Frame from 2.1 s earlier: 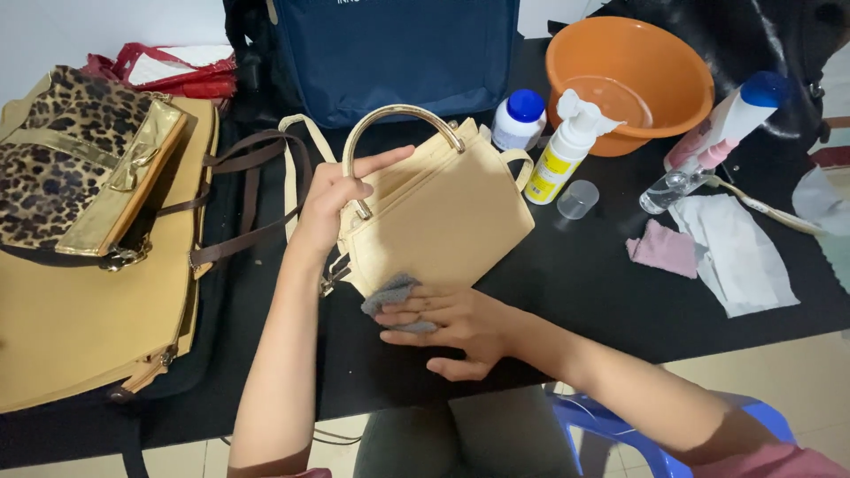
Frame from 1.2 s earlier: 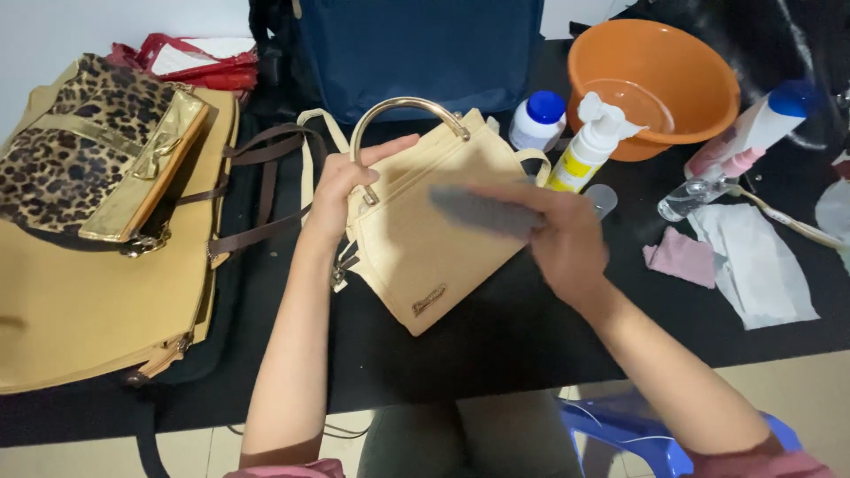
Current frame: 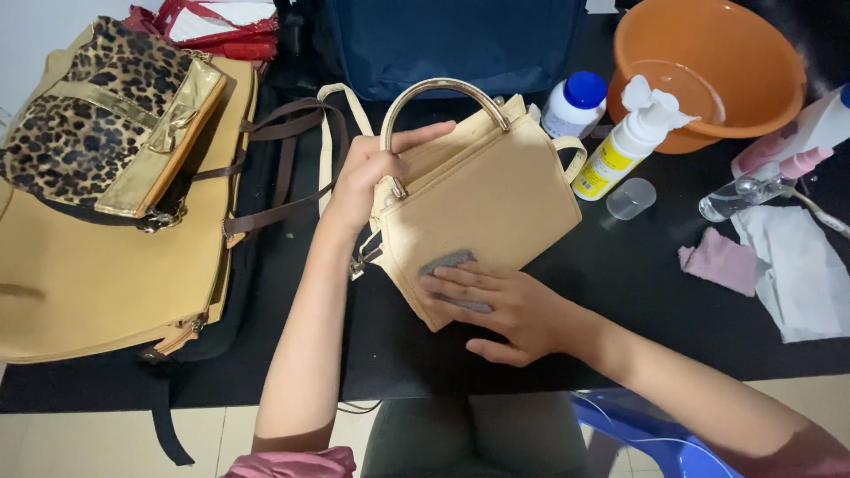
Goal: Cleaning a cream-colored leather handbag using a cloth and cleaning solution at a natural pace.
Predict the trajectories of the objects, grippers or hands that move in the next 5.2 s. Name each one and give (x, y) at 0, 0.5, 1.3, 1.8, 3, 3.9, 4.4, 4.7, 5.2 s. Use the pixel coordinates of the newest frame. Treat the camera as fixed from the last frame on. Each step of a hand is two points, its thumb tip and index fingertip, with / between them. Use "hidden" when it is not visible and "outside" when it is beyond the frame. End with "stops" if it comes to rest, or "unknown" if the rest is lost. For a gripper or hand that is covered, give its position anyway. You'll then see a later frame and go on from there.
grey cleaning cloth: (453, 279) (488, 287) (461, 183) (491, 243) (562, 178) (479, 152) (457, 238) (418, 221) (435, 214)
left hand: (408, 168)/(453, 118) (405, 165)/(450, 118) (400, 160)/(442, 108) (400, 163)/(442, 115) (410, 178)/(449, 123) (387, 176)/(418, 131) (390, 167)/(430, 124) (391, 166)/(428, 115) (396, 168)/(432, 120)
right hand: (466, 348)/(425, 304) (535, 316)/(486, 300) (457, 260)/(427, 208) (498, 315)/(461, 271) (527, 231)/(533, 176) (409, 193)/(432, 141) (419, 292)/(438, 227) (386, 284)/(387, 219) (407, 289)/(392, 224)

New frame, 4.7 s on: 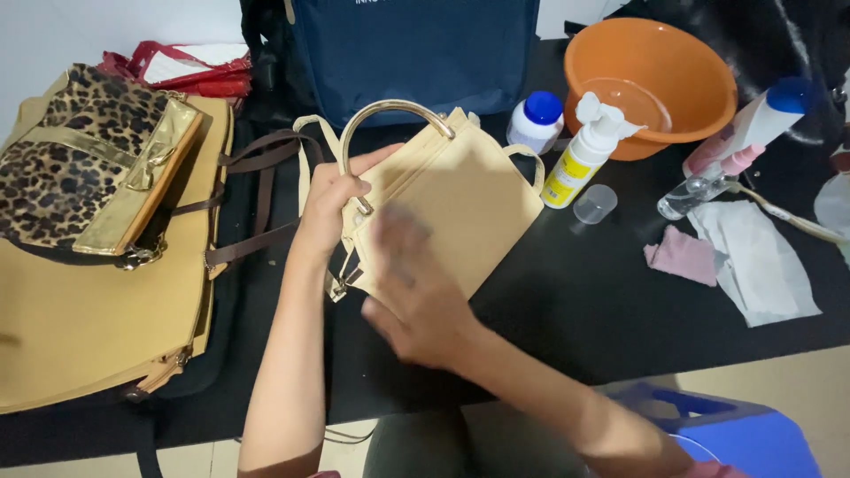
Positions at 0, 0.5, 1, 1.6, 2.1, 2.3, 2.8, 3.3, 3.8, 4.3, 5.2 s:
grey cleaning cloth: (397, 236) (413, 229) (438, 228) (477, 195) (505, 182) (468, 173) (509, 171) (527, 192) (401, 288) (495, 248) (505, 255)
right hand: (371, 299)/(367, 237) (392, 303)/(372, 241) (427, 304)/(402, 249) (459, 272)/(444, 207) (491, 237)/(479, 187) (450, 238)/(450, 170) (491, 221)/(480, 170) (525, 236)/(505, 194) (414, 364)/(368, 318) (520, 301)/(477, 278) (518, 319)/(487, 283)

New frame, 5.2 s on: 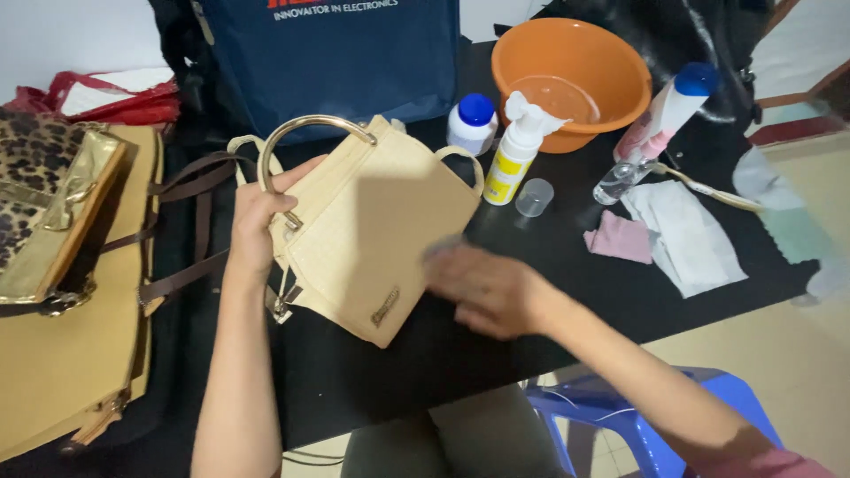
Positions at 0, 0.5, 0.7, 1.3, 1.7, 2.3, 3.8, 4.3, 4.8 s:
cream leather handbag: (372, 228) (364, 230) (364, 229) (366, 229) (383, 235) (396, 235) stops
grey cleaning cloth: (448, 255) (659, 218) (612, 242) (623, 240) stops
thin white wipe: (696, 240) (696, 240) (696, 240) (689, 236) (735, 212) (641, 250) (530, 264) (533, 291) (537, 300)
left hand: (290, 203)/(322, 160) (288, 203)/(315, 159) (289, 202)/(314, 158) (291, 201)/(316, 158) (325, 216)/(351, 172) (372, 204)/(337, 158) (532, 269)/(522, 260) (540, 294)/(532, 289) (492, 297)/(485, 299)
right hand: (464, 317)/(431, 285) (665, 213)/(674, 187) (622, 233)/(624, 212) (679, 230)/(678, 228) (765, 230)/(761, 228) (671, 235)/(663, 231) (533, 275)/(526, 271) (537, 289)/(534, 291) (602, 267)/(599, 271)

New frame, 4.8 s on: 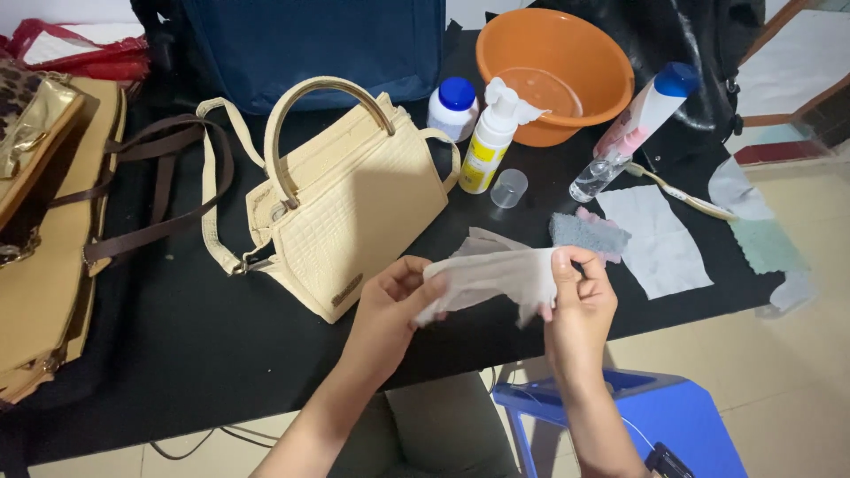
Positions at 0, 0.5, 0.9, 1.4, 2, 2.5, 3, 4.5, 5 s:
thin white wipe: (489, 280) (512, 324) (469, 299) (516, 333) (683, 293) (489, 268) (456, 277) (517, 290) (657, 217)
left hand: (446, 276)/(441, 279) (521, 331)/(491, 310) (425, 272)/(433, 286) (469, 308)/(468, 310) (501, 326)/(501, 282) (471, 258)/(472, 258) (399, 230)/(405, 232) (406, 295)/(403, 277) (347, 335)/(385, 341)
right hand: (563, 256)/(560, 260) (522, 270)/(515, 277) (514, 305)/(507, 296) (587, 284)/(576, 280) (678, 245)/(672, 247) (555, 240)/(538, 223) (526, 258)/(510, 257) (646, 287)/(640, 279) unknown

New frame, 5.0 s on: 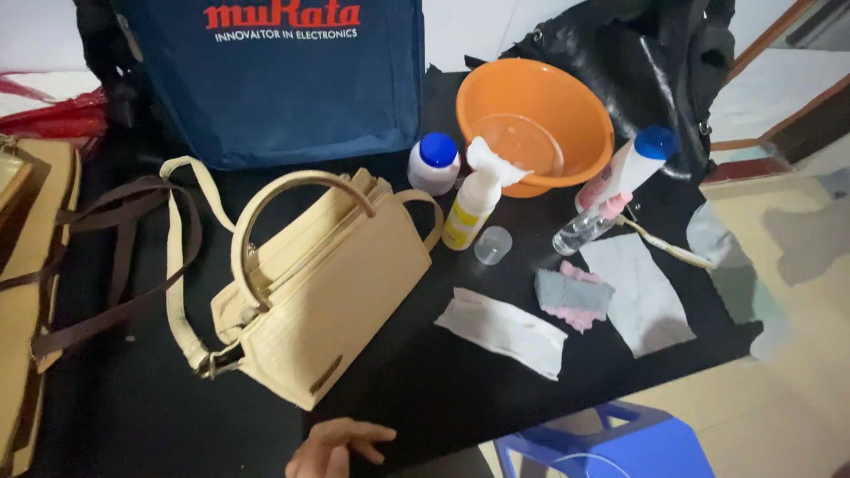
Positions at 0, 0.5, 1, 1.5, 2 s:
thin white wipe: (649, 286) (702, 233) (710, 226) (686, 208) (712, 233)

